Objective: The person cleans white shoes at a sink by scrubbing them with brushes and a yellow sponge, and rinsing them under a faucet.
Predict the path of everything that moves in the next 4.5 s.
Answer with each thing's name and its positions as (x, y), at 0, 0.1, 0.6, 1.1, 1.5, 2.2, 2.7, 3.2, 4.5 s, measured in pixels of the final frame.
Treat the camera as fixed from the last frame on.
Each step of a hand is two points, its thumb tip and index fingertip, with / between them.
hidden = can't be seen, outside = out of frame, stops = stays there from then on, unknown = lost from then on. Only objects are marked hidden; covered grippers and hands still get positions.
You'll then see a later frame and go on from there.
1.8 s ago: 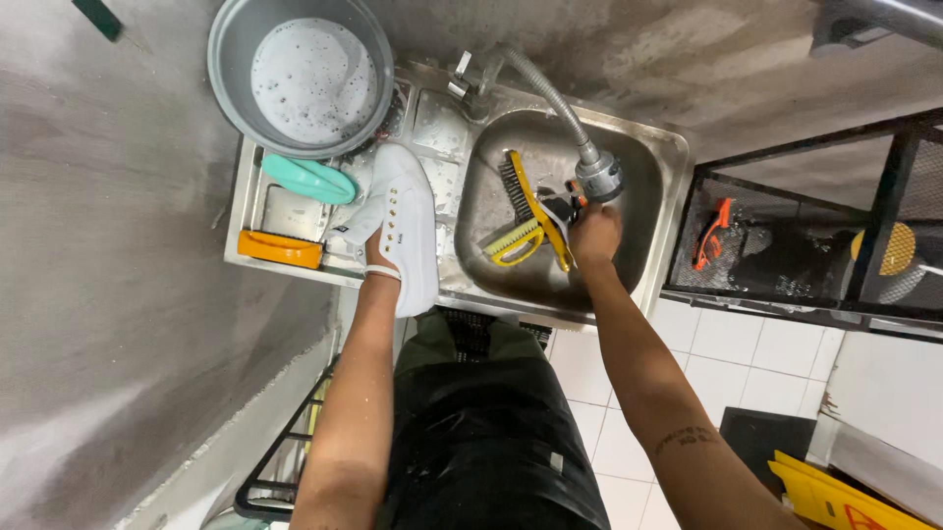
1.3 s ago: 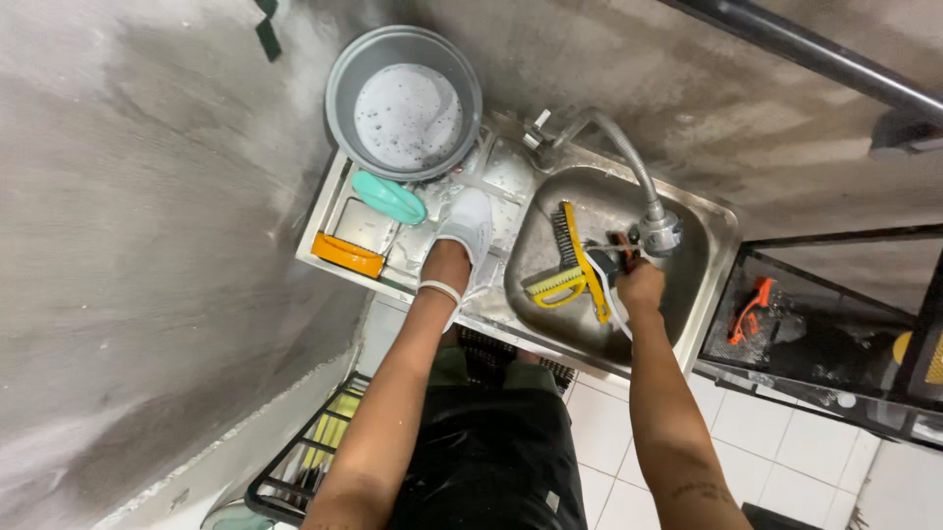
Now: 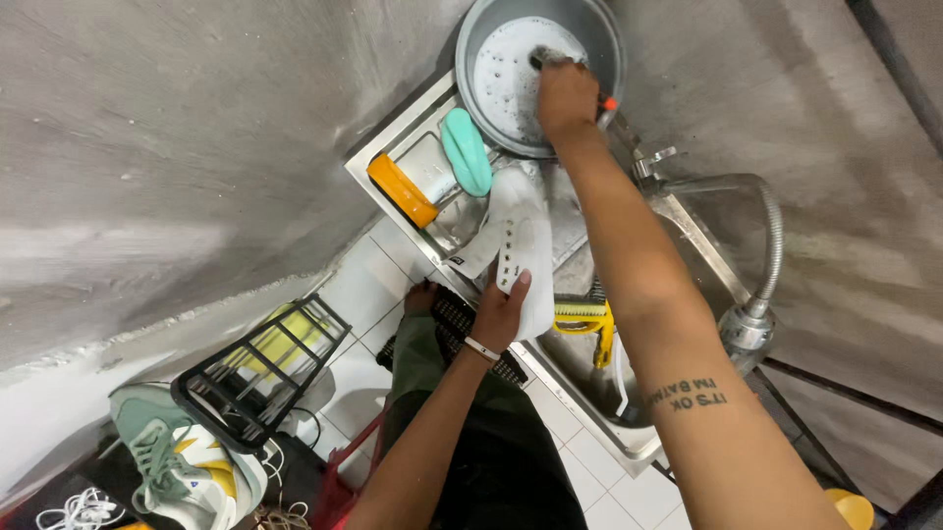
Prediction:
white sneaker: (520, 247) (515, 243) (533, 236) (524, 232) (525, 223) (528, 237) (529, 237) (529, 238) (525, 232)
black and orange scrub brush: (569, 78) (551, 99) (583, 285) (576, 336) (565, 301) (579, 310) (581, 309) (571, 322) (561, 343)
left hand: (525, 274)/(516, 246) (524, 276)/(530, 262) (558, 260)/(550, 242) (535, 253)/(531, 233) (535, 248)/(533, 230) (534, 245)/(529, 225) (534, 251)/(530, 231) (533, 251)/(528, 230) (534, 245)/(522, 222)
right hand: (562, 88)/(554, 84) (535, 106)/(533, 96) (579, 284)/(579, 284) (574, 343)/(574, 336) (562, 303)/(566, 301) (576, 309)/(573, 306) (581, 305)/(570, 311) (568, 323)/(564, 321) (558, 348)/(566, 332)

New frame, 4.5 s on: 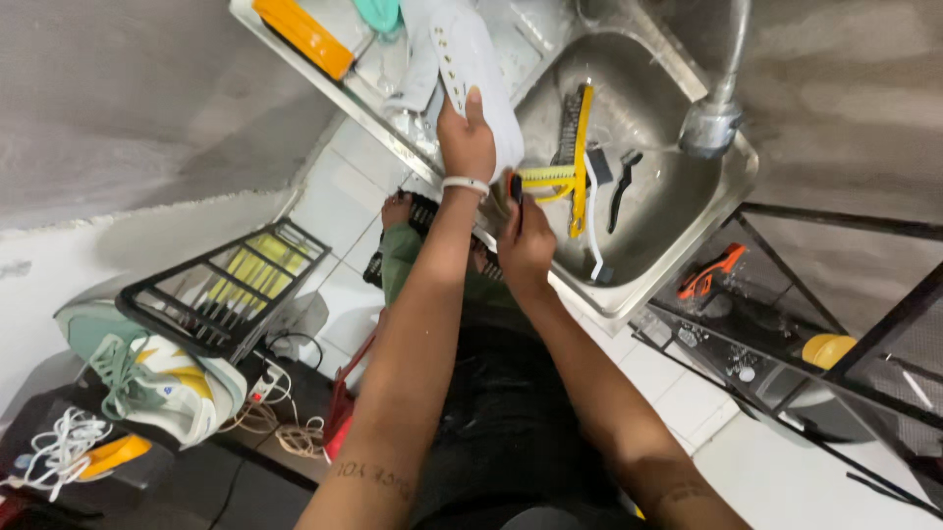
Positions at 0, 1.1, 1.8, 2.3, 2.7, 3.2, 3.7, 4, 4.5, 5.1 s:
white sneaker: (463, 77) (460, 75) (452, 71) (456, 79) (464, 103) (454, 51) (470, 88) (473, 91) (475, 88) (489, 98)
black and orange scrub brush: (517, 203) (505, 120) (494, 41) (518, 142) outside (580, 115) (569, 169) (549, 174) (568, 159) (571, 176)
left hand: (473, 90)/(459, 67) (471, 94)/(469, 80) (472, 96)/(465, 74) (464, 109)/(460, 89) (481, 197)/(460, 202) (471, 60)/(461, 57) (486, 124)/(477, 105) (483, 121)/(463, 113) (488, 118)/(463, 103) (504, 103)/(462, 100)
right hand: (514, 208)/(522, 190) (501, 123)/(509, 138) (486, 47)/(501, 46) (509, 142)/(519, 149) outside (592, 95)/(584, 132) (583, 155)/(574, 191) (560, 154)/(555, 193) (582, 143)/(574, 176) (594, 160)/(584, 198)

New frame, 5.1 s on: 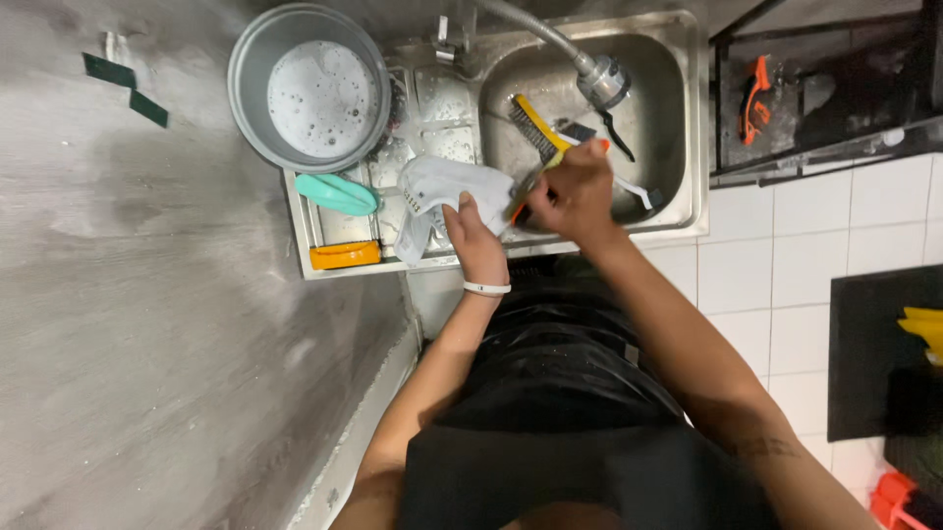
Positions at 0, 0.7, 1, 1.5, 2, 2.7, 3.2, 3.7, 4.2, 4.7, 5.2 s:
black and orange scrub brush: (542, 188) (576, 172) (551, 235) (524, 200) (514, 179) (525, 220) (528, 213) (537, 204) (533, 191) (530, 183) (518, 172)
left hand: (463, 190)/(442, 203) (467, 197)/(446, 197) (478, 194)/(479, 188) (481, 185)/(470, 178) (476, 174)/(463, 172) (462, 178)/(453, 178) (454, 158)/(437, 172) (451, 178)/(435, 192) (456, 184)/(436, 195) (445, 177)/(424, 189) (425, 179)/(418, 180)
right hand: (545, 167)/(564, 191) (566, 147)/(583, 173) (552, 243)/(550, 230) (523, 210)/(527, 192) (516, 189)/(518, 173) (522, 230)/(528, 214) (527, 222)/(529, 213) (539, 208)/(539, 205) (536, 194)/(532, 200) (531, 191)/(530, 195) (513, 183)/(512, 178)

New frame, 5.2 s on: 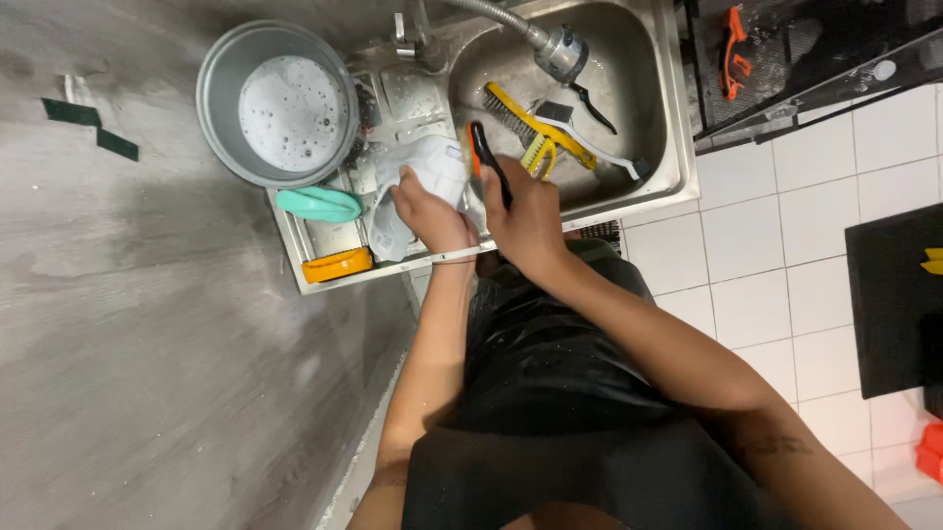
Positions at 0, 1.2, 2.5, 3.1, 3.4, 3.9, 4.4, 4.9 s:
white sneaker: (423, 177) (421, 172) (407, 178) (393, 198) (386, 192) (379, 186) (374, 193) (365, 200)
black and orange scrub brush: (489, 159) (491, 197) (460, 198) (435, 165) (414, 188) (389, 189) (450, 205) (478, 145)
left hand: (403, 179)/(399, 181) (407, 153)/(422, 153) (381, 162)/(388, 156) (359, 193)/(367, 182) (354, 187)/(366, 177) (351, 180)/(365, 173) (337, 188)/(350, 178) (367, 208)/(360, 196)
right hand: (485, 171)/(485, 166) (492, 210)/(498, 192) (458, 209)/(464, 207) (434, 174)/(439, 186) (421, 203)/(422, 194) (403, 203)/(399, 188) (455, 212)/(451, 196) (476, 151)/(479, 145)

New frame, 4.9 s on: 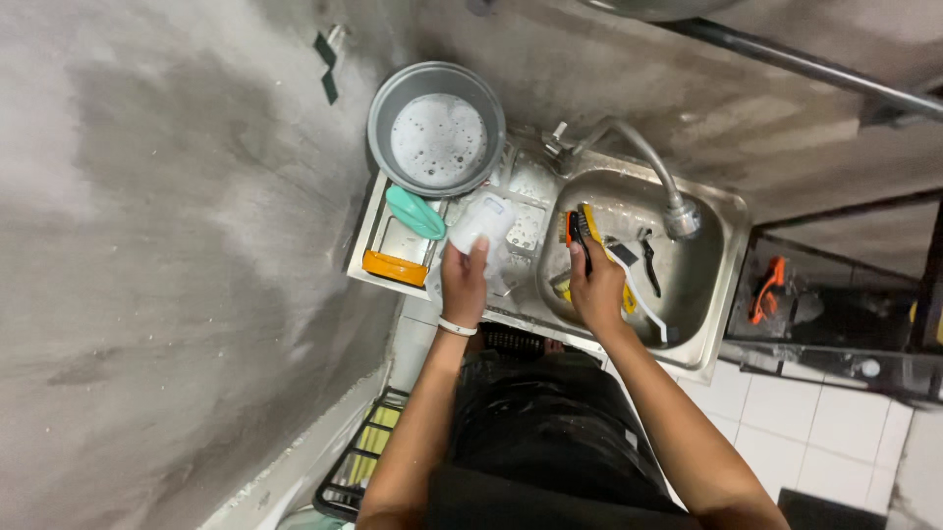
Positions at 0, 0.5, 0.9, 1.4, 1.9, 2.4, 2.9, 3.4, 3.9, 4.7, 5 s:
white sneaker: (480, 230) (510, 272) (523, 278) (531, 271) (526, 274) (525, 277) (532, 274) (528, 275) (514, 275) stops
black and orange scrub brush: (578, 243) (468, 139) (522, 215) (519, 220) (515, 236) (486, 219) (510, 241) (486, 219) (507, 240) (474, 218) (509, 241)
left hand: (481, 236)/(476, 224) (468, 246)/(472, 269) (477, 250)/(478, 253) (488, 238)/(492, 246) (482, 241)/(490, 246) (483, 239)/(490, 246) (495, 253)/(498, 243) (486, 243)/(497, 242) (467, 242)/(485, 242) stops
right hand: (575, 246)/(577, 243) (469, 148)/(472, 143) (520, 215)/(526, 212) (516, 224)/(527, 224) (515, 241)/(528, 240) (487, 219)/(497, 219) (509, 246)/(522, 247) (485, 221)/(499, 222) (507, 245)/(523, 245) (472, 220)/(489, 217) (507, 247)/(524, 246)

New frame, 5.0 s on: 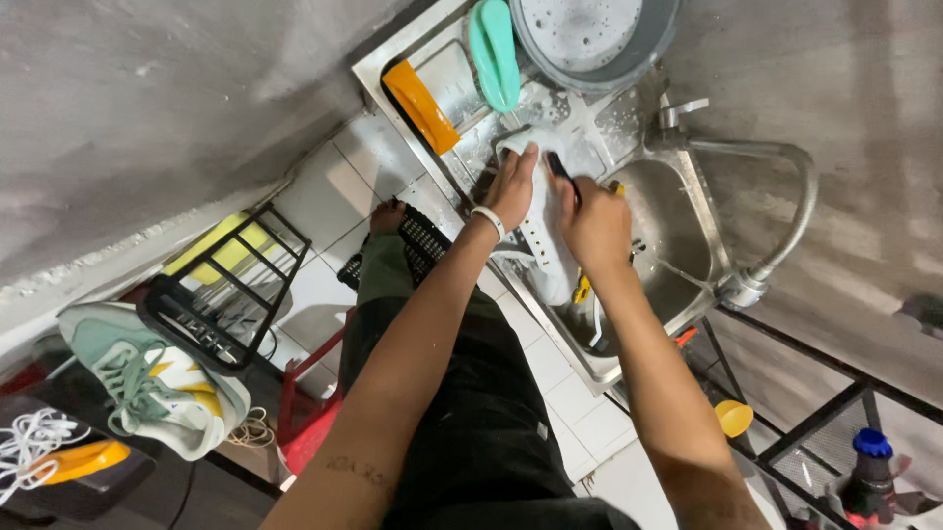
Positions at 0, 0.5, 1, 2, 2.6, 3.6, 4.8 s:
black and orange scrub brush: (564, 178) (570, 185) (576, 230) (570, 196) (573, 216) (566, 238) (577, 192)
left hand: (527, 149)/(526, 151) (531, 146)/(522, 150) (536, 141)/(522, 144) (542, 138)/(519, 138) (537, 139)/(519, 140) (533, 138)/(529, 153) (539, 145)/(520, 142)
right hand: (562, 184)/(572, 194) (564, 191)/(569, 195) (571, 234)/(579, 243) (570, 196)/(566, 208) (570, 218)/(578, 241) (564, 247)/(576, 258) (574, 193)/(583, 211)

